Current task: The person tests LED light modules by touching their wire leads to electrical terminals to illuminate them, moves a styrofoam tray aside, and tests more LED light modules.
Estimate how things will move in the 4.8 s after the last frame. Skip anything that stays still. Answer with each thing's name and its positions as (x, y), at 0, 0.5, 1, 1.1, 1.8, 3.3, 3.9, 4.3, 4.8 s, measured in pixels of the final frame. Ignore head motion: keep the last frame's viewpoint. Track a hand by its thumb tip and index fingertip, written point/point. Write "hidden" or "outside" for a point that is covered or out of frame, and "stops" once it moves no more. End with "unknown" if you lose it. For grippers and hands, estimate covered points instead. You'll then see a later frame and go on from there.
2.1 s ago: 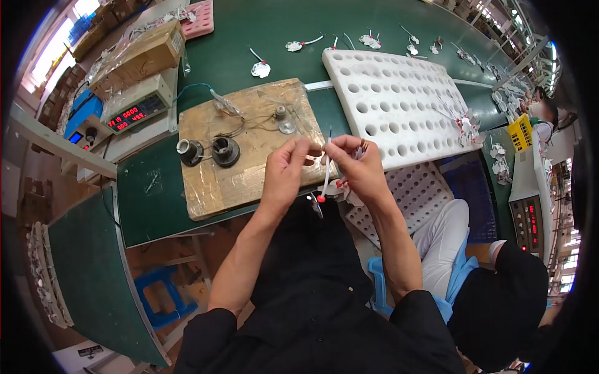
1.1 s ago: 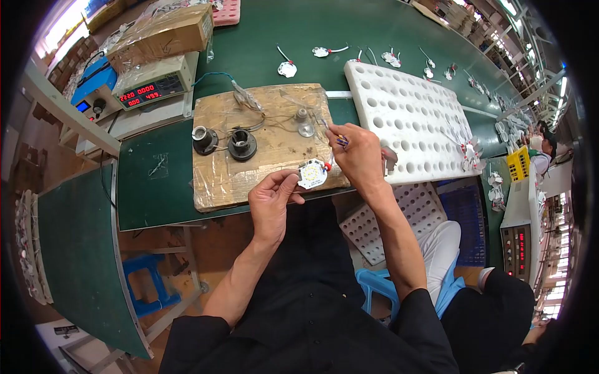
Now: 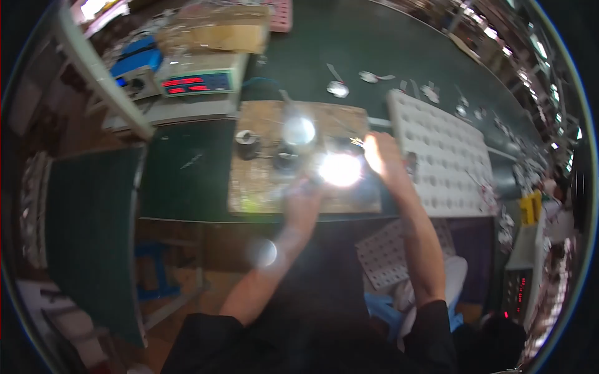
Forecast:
white LED module with wire lead: (340, 169) (352, 169) (351, 169) (351, 169) (350, 169) (337, 80) stops
white LED module with wire lead: hidden hidden hidden hidden hidden (373, 175) (375, 209) (374, 224) (371, 227)
bunch of wired LED modules: (409, 164) (410, 162) (409, 161) (409, 161) (409, 161) (415, 204) (419, 217) (400, 220) (393, 224)
left hand: (326, 186)/(324, 180) (331, 185)/(328, 177) (329, 184)/(327, 177) (328, 185)/(324, 178) (330, 182)/(331, 177) (367, 169)/(371, 168) (363, 206)/(362, 213) (356, 214)/(353, 210) (373, 160)/(370, 160)
right hand: (367, 152)/(369, 153) (369, 146)/(372, 147) (366, 149)/(373, 149) (367, 146)/(372, 146) (361, 148)/(367, 146) (436, 140)/(411, 147) (407, 162)/(406, 157) (386, 169)/(382, 173) (376, 178)/(372, 185)

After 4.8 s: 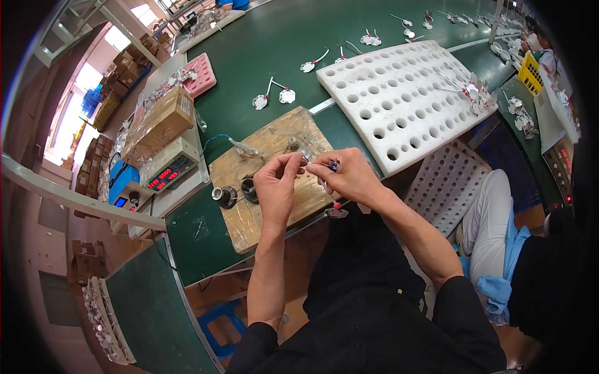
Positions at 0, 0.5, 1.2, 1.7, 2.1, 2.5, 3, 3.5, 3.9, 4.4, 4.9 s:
white LED module with wire lead: (336, 211) (321, 194) (333, 184) (320, 176) (328, 170) (329, 169) (328, 169) (327, 170) (328, 171) (234, 116) (261, 103)
bunch of wired LED modules: (358, 196) (354, 188) (362, 137) (353, 128) (355, 125) (353, 125) (352, 125) (348, 126) (349, 127) (381, 168) (392, 178)
left hand: (299, 156)/(301, 155) (306, 195)/(305, 180) (306, 196)/(306, 187) (297, 195)/(295, 188) (298, 193)/(294, 184) (293, 193)/(290, 187) (291, 194)/(288, 186) (292, 192)/(288, 185) (298, 189)/(295, 186) (224, 123)/(217, 117) (376, 168)/(374, 164)
right hand: (312, 168)/(317, 174) (317, 136)/(317, 146) (313, 147)/(316, 147) (313, 147)/(318, 143) (314, 143)/(312, 143) (317, 143)/(320, 140) (313, 144)/(316, 142) (314, 142)/(316, 142) (309, 145)/(314, 144) (362, 95)/(341, 113) (393, 98)/(365, 113)

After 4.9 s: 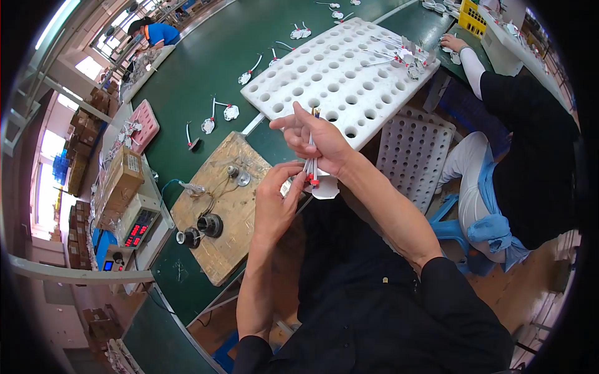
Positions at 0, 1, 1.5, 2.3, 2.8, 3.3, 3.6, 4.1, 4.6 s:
white LED module with wire lead: (291, 186) (275, 203) (287, 218) (305, 222) (308, 227) (288, 215) (269, 215) (237, 222) (235, 213)
bunch of wired LED modules: (321, 183) (321, 192) (317, 193) (329, 208) (330, 214) (317, 200) (313, 162) (304, 167) (286, 160)
left hand: (304, 177)/(302, 173) (287, 205)/(278, 188) (299, 214)/(289, 201) (269, 171)/(270, 167) (271, 177)/(272, 176) (283, 219)/(269, 200) (263, 225)/(258, 219) (229, 235)/(231, 228) (226, 228)/(227, 220)
right hand: (299, 102)/(274, 128) (283, 144)/(286, 154) (274, 158)/(275, 155) (281, 181)/(281, 182) (283, 183)/(284, 186) (279, 154)/(281, 157) (262, 162)/(261, 155) (254, 176)/(251, 172) (245, 174)/(252, 172)

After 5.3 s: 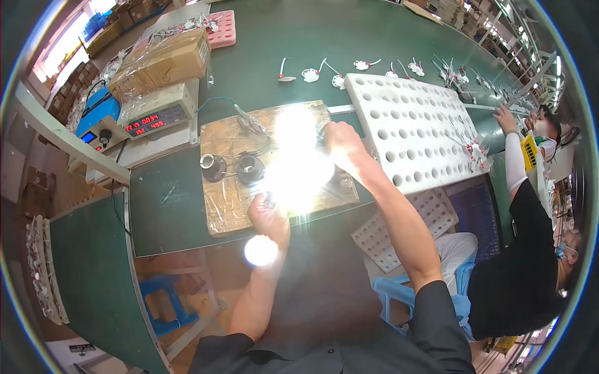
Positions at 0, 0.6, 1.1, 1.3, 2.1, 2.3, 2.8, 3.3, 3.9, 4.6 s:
white LED module with wire lead: (298, 175) (314, 168) (313, 167) (312, 168) (310, 168) (310, 168) (253, 89) (305, 51) stops
bunch of wired LED modules: hidden hidden hidden hidden hidden hidden (393, 209) (419, 284) (425, 291) hidden
left hand: (283, 195)/(282, 195) (293, 192)/(289, 183) (292, 191)/(288, 181) (293, 191)/(289, 182) (288, 192)/(286, 185) (289, 192)/(288, 187) (256, 99)/(254, 96) unknown
right hand: (323, 145)/(326, 143) (324, 145)/(333, 140) (331, 139)/(331, 140) (331, 138)/(331, 137) (328, 139)/(329, 141) (328, 139)/(331, 142) (366, 200)/(368, 221) (392, 277)/(388, 274) (404, 279)/(400, 277) (405, 275)/(401, 271)

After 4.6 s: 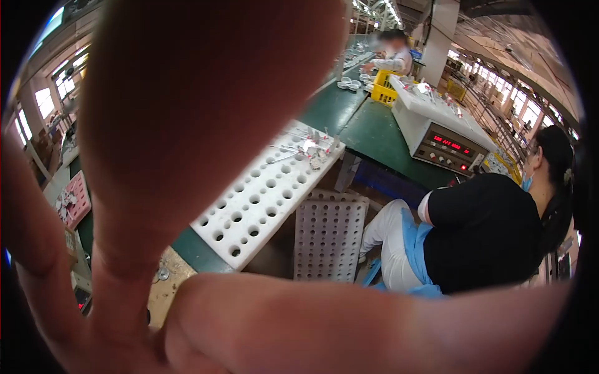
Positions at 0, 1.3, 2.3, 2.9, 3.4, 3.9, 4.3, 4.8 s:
white LED module with wire lead: hidden hidden (193, 295) (166, 292) (185, 304) (201, 308) (196, 314) (184, 311)
bunch of wired LED modules: hidden (253, 294) (214, 293) (204, 290) (202, 277) (213, 267) (196, 286) (200, 288)
left hand: (154, 264)/(283, 106) (202, 293)/(205, 277) (195, 281)/(192, 280) (167, 281)/(169, 277) (186, 296)/(185, 289) (194, 298)/(195, 291) (147, 265)/(153, 263) (154, 273)/(161, 267)
right hand: (307, 315)/(306, 312) (228, 249)/(217, 251) (189, 229)/(178, 234) (180, 234)/(174, 237) (164, 256)/(166, 256) (160, 262)/(165, 261) (161, 276)/(169, 279) (160, 260)/(165, 265)

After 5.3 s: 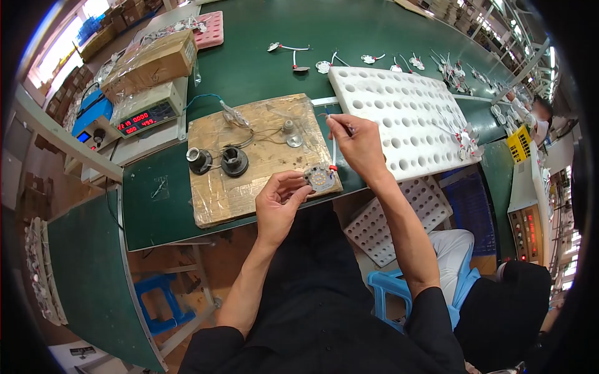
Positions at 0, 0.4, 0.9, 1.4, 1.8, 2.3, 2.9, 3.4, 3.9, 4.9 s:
white LED module with wire lead: (320, 178) (314, 173) (308, 166) (300, 162) (308, 164) (307, 165) (308, 164) (309, 165) (273, 72) (316, 54)
bunch of wired LED modules: (361, 148) (362, 149) (357, 143) hidden hidden hidden hidden hidden (363, 168) (362, 175)
left hand: (308, 189)/(303, 173) (300, 184)/(300, 174) (296, 178)/(293, 167) (286, 183)/(282, 176) (286, 181)/(282, 169) (283, 184)/(278, 172) (278, 180)/(277, 175) (291, 181)/(287, 174) (280, 83)/(272, 68) (326, 164)/(326, 156)
right hand: (331, 122)/(331, 124) (304, 137)/(311, 136) (304, 133)/(310, 133) (307, 139)/(314, 135) (304, 134)/(310, 132) (302, 132)/(309, 130) (300, 129)/(309, 127) (299, 130)/(308, 129) (338, 114)/(323, 111) (361, 111)/(340, 117)

